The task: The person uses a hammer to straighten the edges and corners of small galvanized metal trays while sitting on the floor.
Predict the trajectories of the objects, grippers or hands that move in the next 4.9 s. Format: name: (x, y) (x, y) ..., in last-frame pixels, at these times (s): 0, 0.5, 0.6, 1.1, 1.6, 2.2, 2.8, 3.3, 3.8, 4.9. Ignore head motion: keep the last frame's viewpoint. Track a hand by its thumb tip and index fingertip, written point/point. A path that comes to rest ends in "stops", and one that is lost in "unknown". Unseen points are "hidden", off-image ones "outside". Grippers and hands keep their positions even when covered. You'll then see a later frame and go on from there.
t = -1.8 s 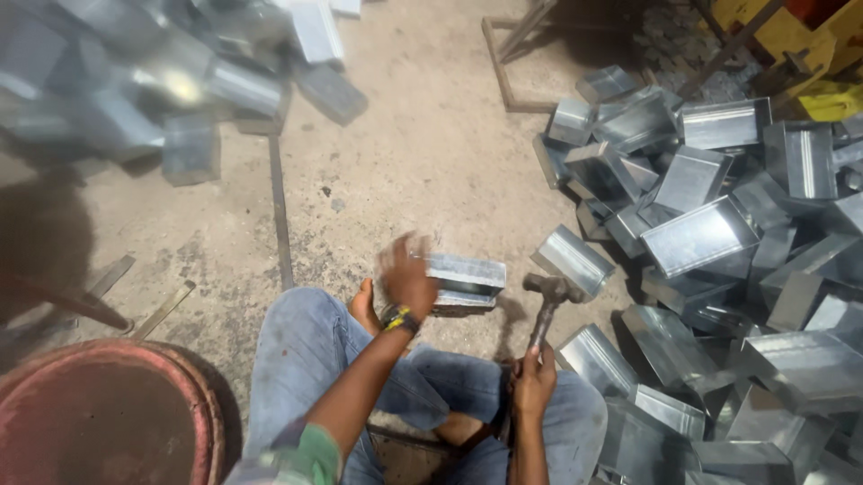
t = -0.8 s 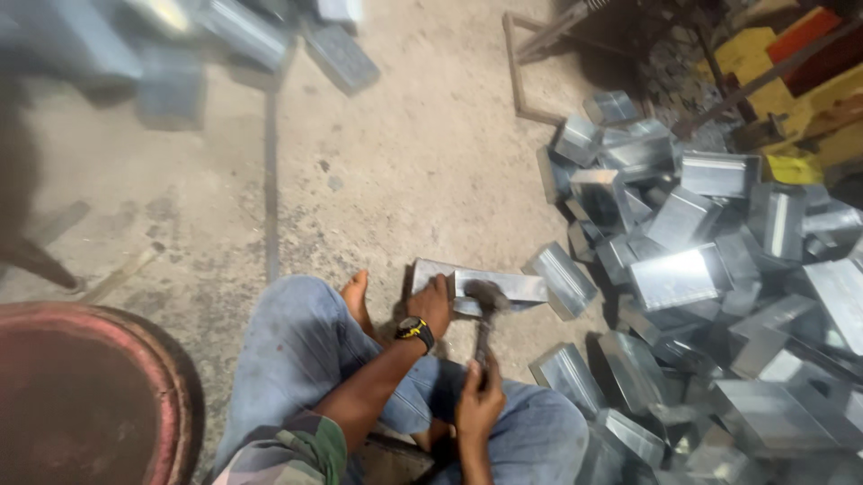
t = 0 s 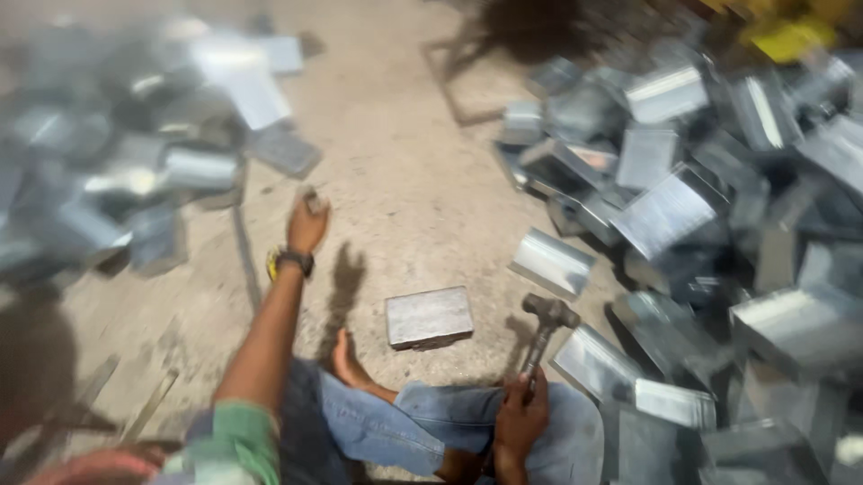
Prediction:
ball-peen hammer: (537, 350) (534, 353) (532, 355) (540, 354) (526, 336) (519, 319) (502, 325) (527, 342) (510, 324) (711, 396)
galvanized metal tray: (553, 263) (548, 265) (537, 279) (477, 278) (437, 281) (431, 296) (433, 313) (435, 280) (432, 297) (419, 301)
left hand: (331, 192)/(314, 181) (524, 316)/(537, 271) (520, 294)/(530, 278) (458, 301)/(458, 299) (444, 283)/(417, 247) (430, 312)/(418, 266) (414, 286)/(408, 275) (447, 298)/(431, 248) (442, 320)/(435, 269) (423, 305)/(423, 285)
right hand: (522, 374)/(529, 361) (521, 380)/(526, 368) (519, 382)/(520, 369) (528, 379)/(531, 365) (508, 374)/(526, 348) (506, 356)/(521, 335) (499, 356)/(511, 340) (506, 375)/(525, 351) (497, 368)/(515, 344) (584, 376)/(596, 344)

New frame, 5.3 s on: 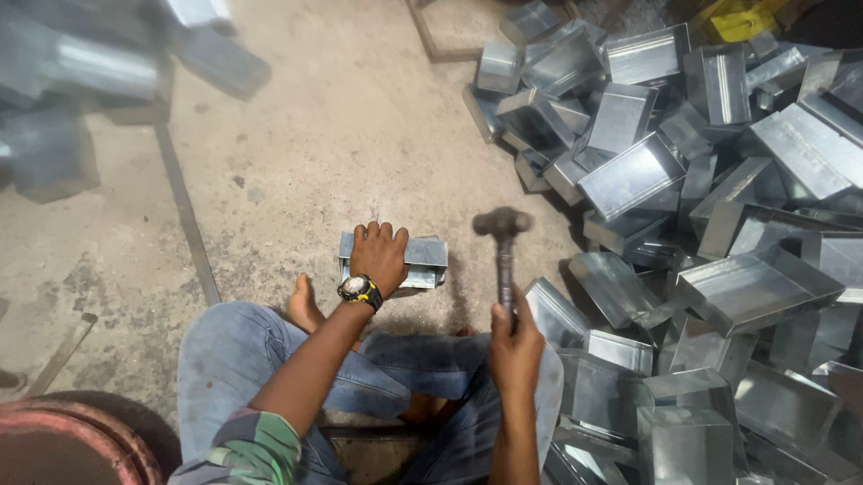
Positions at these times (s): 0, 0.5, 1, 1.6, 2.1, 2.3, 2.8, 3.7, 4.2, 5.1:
ball-peen hammer: (504, 269) (532, 275) (446, 284) (523, 287) (488, 287) (527, 297) (727, 337) (449, 281) (560, 310) (451, 289)
galvanized metal tray: (394, 257) (402, 251) (431, 254) (414, 260) (407, 261) (411, 255) (390, 258) (386, 256) (400, 250) (410, 246)
left hand: (401, 262)/(399, 245) (384, 258)/(380, 227) (388, 273)/(375, 250) (389, 250)/(386, 235) (395, 247)/(403, 229) (378, 246)/(360, 213) (397, 265)/(393, 248) (391, 256)/(391, 244) (392, 263)/(388, 243) (381, 264)/(374, 242)
right hand: (498, 315)/(512, 296) (517, 322)/(535, 299) (452, 309)/(472, 289) (498, 337)/(542, 302) (488, 328)/(500, 290) (519, 337)/(537, 303) (634, 367)/(709, 356) (457, 320)/(472, 292) (518, 358)/(564, 326) (451, 340)/(465, 306)

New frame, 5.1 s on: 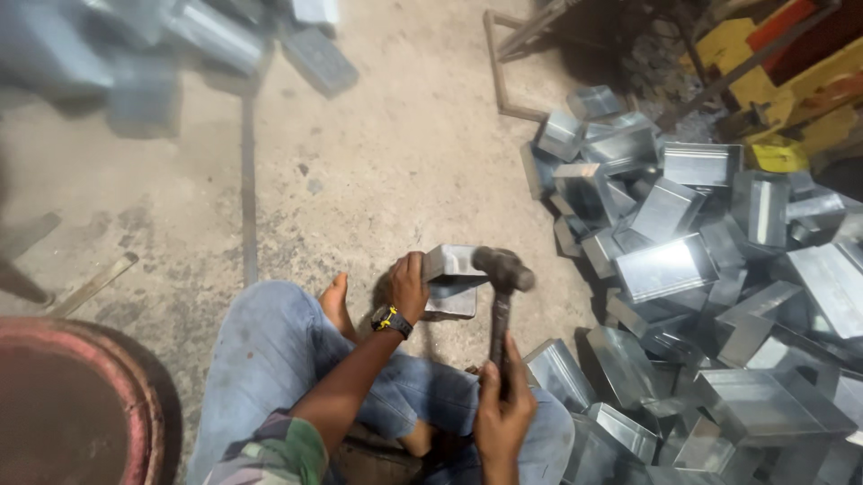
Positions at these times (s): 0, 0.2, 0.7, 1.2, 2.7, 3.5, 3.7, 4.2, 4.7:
ball-peen hammer: (500, 317) (578, 333) (509, 315) (519, 320) (450, 302) (617, 325) (529, 298) (510, 307) (520, 339)
galvanized metal tray: (456, 267) (437, 271) (435, 269) (430, 271) (461, 272) (456, 274) (457, 275) (456, 271) (413, 287)
left hand: (423, 276)/(423, 255) (435, 274)/(444, 259) (438, 266)/(441, 257) (437, 267)/(441, 255) (408, 271)/(406, 251) (460, 263)/(462, 256) (460, 263)/(462, 259) (460, 271)/(467, 255) (403, 241)/(376, 247)
right hand: (490, 365)/(510, 336) (550, 383)/(582, 357) (500, 349)/(514, 327) (504, 357)/(519, 335) (444, 341)/(458, 315) (575, 374)/(613, 351) (526, 341)/(547, 313) (500, 347)/(521, 323) (504, 350)/(523, 339)

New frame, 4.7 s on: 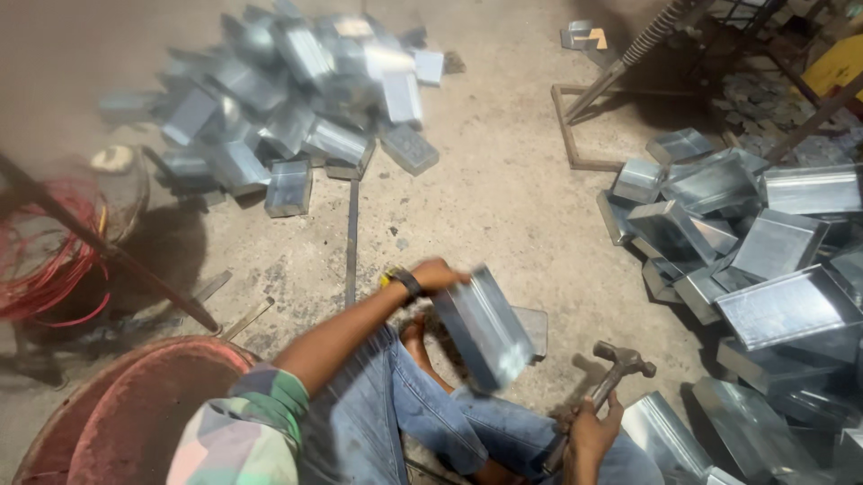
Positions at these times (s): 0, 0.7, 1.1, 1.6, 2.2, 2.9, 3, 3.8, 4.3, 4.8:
ball-peen hammer: (603, 391) (586, 388) (568, 400) (574, 407) (727, 477) outside outside (675, 411) (658, 382) (586, 391)
rectangular steel anvil block: (526, 331) (526, 331) (504, 335) (508, 342) (526, 345) stops
galvanized metal tray: outside outside outside outside outside (675, 433) (644, 390) (537, 328) (531, 322) (531, 318)
left hand: (471, 282)/(449, 289) (464, 277)/(460, 295) (461, 311)/(452, 306) (472, 309)/(464, 302) outside/(689, 474) (652, 394)/(642, 388) (625, 355)/(613, 351) (540, 332)/(523, 292) (535, 327)/(520, 286) (528, 325)/(528, 282)
right hand: (584, 401)/(607, 392) (572, 391)/(594, 382) (554, 409)/(579, 391) (556, 411)/(589, 403) outside outside outside (649, 428)/(681, 417) (631, 407)/(660, 397) (565, 425)/(588, 405)

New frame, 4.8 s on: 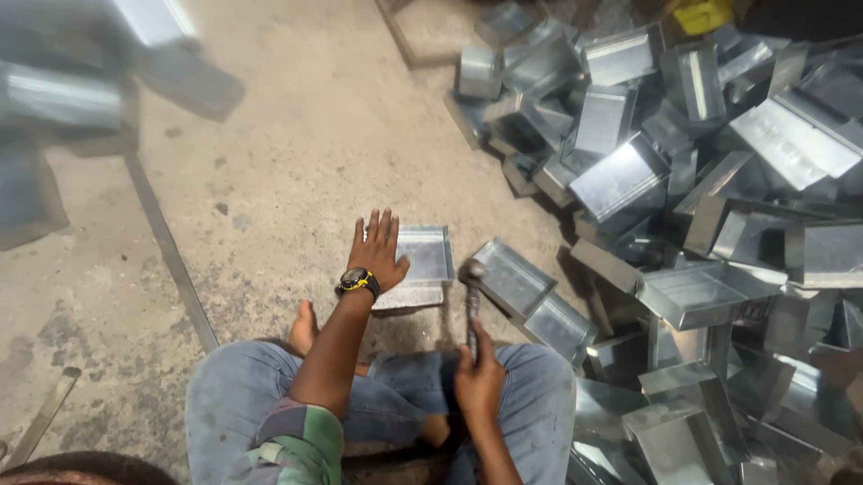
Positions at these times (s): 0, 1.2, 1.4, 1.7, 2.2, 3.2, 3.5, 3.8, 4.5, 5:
ball-peen hammer: (473, 307) (483, 297) (491, 289) (491, 293) (478, 288) (516, 299) (469, 295) (464, 296) (447, 291) (530, 284)
galvanized metal tray: (405, 255) (411, 275) (405, 261) (398, 248) (393, 273) (386, 271) (387, 273) (388, 273) (398, 321) (411, 261)
left hand: (404, 260)/(392, 216) (383, 264)/(385, 249) (412, 287)/(408, 250) (414, 262)/(406, 245) (409, 295)/(403, 269) (398, 283)/(393, 261) (393, 269)/(391, 256) (392, 270)/(393, 258) (395, 295)/(407, 305) (386, 281)/(377, 256)
right hand: (464, 346)/(478, 319) (473, 331)/(490, 305) (480, 331)/(497, 305) (474, 337)/(493, 311) (471, 332)/(487, 307) (494, 343)/(519, 315) (469, 334)/(481, 302) (464, 334)/(478, 307) (455, 327)/(465, 299) (507, 354)/(536, 313)

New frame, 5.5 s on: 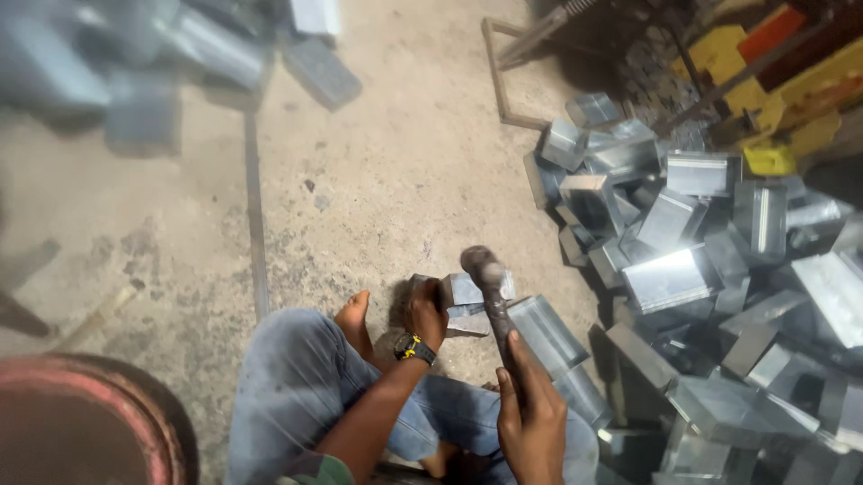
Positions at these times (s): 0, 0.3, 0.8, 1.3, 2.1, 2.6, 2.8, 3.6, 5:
ball-peen hammer: (498, 317) (479, 324) (539, 344) (469, 310) (597, 336) (588, 354) (659, 368) (510, 315) (507, 360)
galvanized metal tray: (475, 290) (480, 286) (458, 299) (483, 292) (462, 290) (469, 278) (440, 284) (438, 282) hidden
left hand: (434, 296)/(434, 277) (437, 290)/(440, 273) (436, 280)/(434, 250) (432, 298)/(427, 276) (457, 273)/(459, 269) (427, 276)/(436, 262) (437, 288)/(442, 275) (440, 287)/(440, 272) (550, 297)/(546, 261)
right hand: (501, 366)/(510, 330) (486, 367)/(500, 334) (523, 366)/(531, 343) (466, 314)/(480, 303) (572, 325)/(553, 333) (576, 355)/(567, 341) (648, 382)/(632, 352) (506, 323)/(497, 326) (504, 346)/(495, 356)

